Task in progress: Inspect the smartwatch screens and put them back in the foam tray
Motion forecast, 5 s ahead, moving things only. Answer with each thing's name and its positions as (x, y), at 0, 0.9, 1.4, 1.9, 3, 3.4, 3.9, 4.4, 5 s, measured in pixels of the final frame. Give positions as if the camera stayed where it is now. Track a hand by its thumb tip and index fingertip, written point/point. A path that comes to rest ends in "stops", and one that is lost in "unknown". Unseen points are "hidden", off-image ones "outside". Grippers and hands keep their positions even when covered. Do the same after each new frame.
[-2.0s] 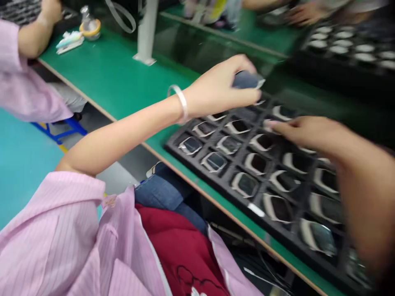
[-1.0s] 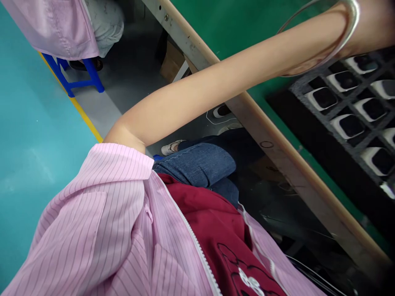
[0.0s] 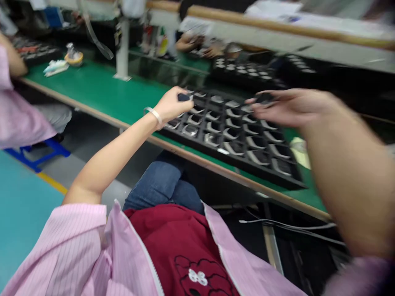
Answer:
silver square smartwatch: (185, 97) (227, 92) (224, 94) (224, 98) (230, 94) stops
silver square smartwatch: (264, 99) (249, 90) (251, 92) (256, 89) (258, 89) stops
left hand: (188, 107)/(187, 105) (232, 96)/(233, 91) (229, 97)/(228, 90) (227, 102)/(230, 94) (237, 97)/(238, 91) (239, 96)/(238, 90) (239, 97)/(235, 91) stops
right hand: (276, 96)/(241, 103) (258, 89)/(241, 85) (260, 90)/(245, 86) (265, 89)/(253, 84) (271, 87)/(252, 85) (273, 87)/(253, 85) (272, 88)/(255, 84) (273, 89)/(257, 84) (271, 87)/(251, 85)

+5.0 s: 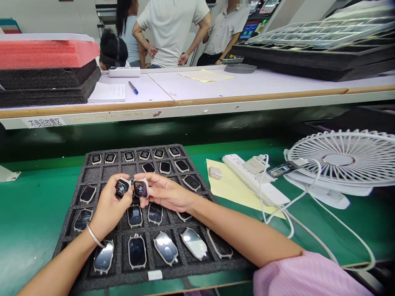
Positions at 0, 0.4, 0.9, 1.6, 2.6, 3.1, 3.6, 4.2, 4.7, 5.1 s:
silver square smartwatch: (122, 188) (128, 183) (130, 185) (131, 186) (133, 189) (132, 189) (131, 187) (144, 211) (118, 213) hidden
silver square smartwatch: (141, 188) (145, 181) (144, 183) (146, 183) (147, 184) (147, 184) (146, 184) (144, 176) hidden hidden
left hand: (133, 188)/(128, 178) (125, 179)/(125, 170) (131, 187)/(129, 178) (133, 189)/(129, 178) (133, 189)/(132, 180) (133, 189)/(131, 180) (135, 187)/(130, 179) (158, 244)/(152, 192) unknown
right hand: (147, 190)/(134, 178) (146, 178)/(140, 172) (144, 188)/(139, 176) (143, 188)/(139, 177) (143, 184)/(141, 178) (144, 189)/(141, 177) (144, 187)/(140, 176) (147, 190)/(138, 169) unknown

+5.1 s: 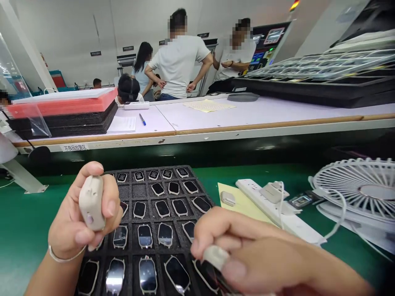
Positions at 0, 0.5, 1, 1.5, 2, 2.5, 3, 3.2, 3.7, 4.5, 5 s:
silver square smartwatch: (93, 202) (127, 184) (139, 176) (140, 179) (142, 180) (142, 180) (141, 179) (141, 179) (143, 180) (145, 182) (140, 158)
silver square smartwatch: (217, 258) (160, 177) (159, 174) (158, 181) (157, 182) (157, 180) (158, 180) (158, 180) (159, 179) (161, 180) (156, 158)
left hand: (99, 231)/(99, 171) (141, 194)/(133, 166) (144, 181)/(138, 162) (142, 181)/(140, 166) (144, 189)/(142, 171) (150, 191)/(142, 170) (149, 190)/(141, 169) (149, 190)/(141, 169) (147, 187)/(143, 169) (146, 188)/(145, 171) (140, 163)/(139, 146)
right hand: outside/(202, 263) (164, 181)/(155, 165) (164, 165)/(154, 164) (161, 170)/(152, 171) (161, 190)/(152, 173) (159, 191)/(152, 172) (160, 190)/(153, 171) (159, 189)/(153, 170) (157, 189)/(153, 170) (157, 188)/(155, 172) (157, 147)/(152, 147)

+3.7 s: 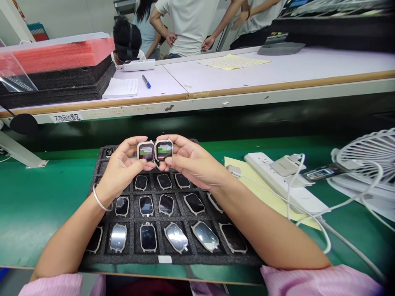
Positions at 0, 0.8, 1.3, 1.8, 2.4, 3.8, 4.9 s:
silver square smartwatch: (146, 152) (149, 155) (142, 126) outside hidden (141, 167) (142, 170)
silver square smartwatch: (164, 150) (167, 152) (163, 125) outside hidden (156, 164) (157, 169)
left hand: (151, 159)/(146, 140) (149, 160)/(148, 142) (142, 132)/(141, 111) outside unknown
right hand: (162, 161)/(158, 141) (162, 160)/(160, 143) (164, 110)/(158, 111) unknown

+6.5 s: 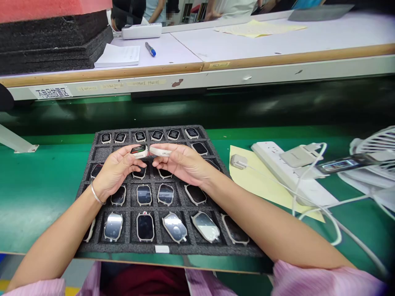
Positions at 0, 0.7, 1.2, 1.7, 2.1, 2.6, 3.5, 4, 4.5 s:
silver square smartwatch: (139, 151) (141, 152) (140, 151) (137, 151) (140, 156) (137, 155) (104, 152) (101, 155) (100, 154)
silver square smartwatch: (160, 150) (160, 152) (159, 151) (159, 148) (163, 153) (160, 153) (145, 157) (124, 151) (121, 152)
left hand: (139, 154)/(141, 147) (140, 157)/(140, 148) (138, 152)/(139, 146) (139, 150)/(136, 139) (140, 156)/(139, 146) (146, 168)/(138, 146) (107, 161)/(104, 150) (103, 160)/(100, 141) (151, 151)/(150, 150)
right hand: (169, 154)/(152, 147) (169, 155)/(153, 146) (165, 155)/(153, 144) (155, 162)/(154, 137) (158, 151)/(157, 144) (161, 162)/(153, 144) (140, 172)/(136, 149) (118, 158)/(116, 142) (179, 146)/(182, 146)

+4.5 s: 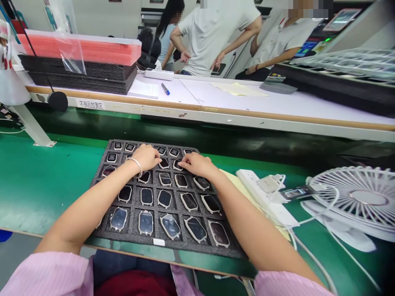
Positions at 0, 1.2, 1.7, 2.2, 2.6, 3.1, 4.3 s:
silver square smartwatch: (163, 163) (145, 160) (146, 163) (147, 165) stops
silver square smartwatch: (178, 165) (161, 165) (158, 167) stops
left hand: (158, 161)/(156, 160) (149, 165)/(148, 158) (150, 167)/(149, 158) (151, 169)/(148, 161) stops
right hand: (180, 161)/(182, 162) (164, 167)/(156, 159) (162, 169)/(152, 162) (162, 171)/(152, 163) stops

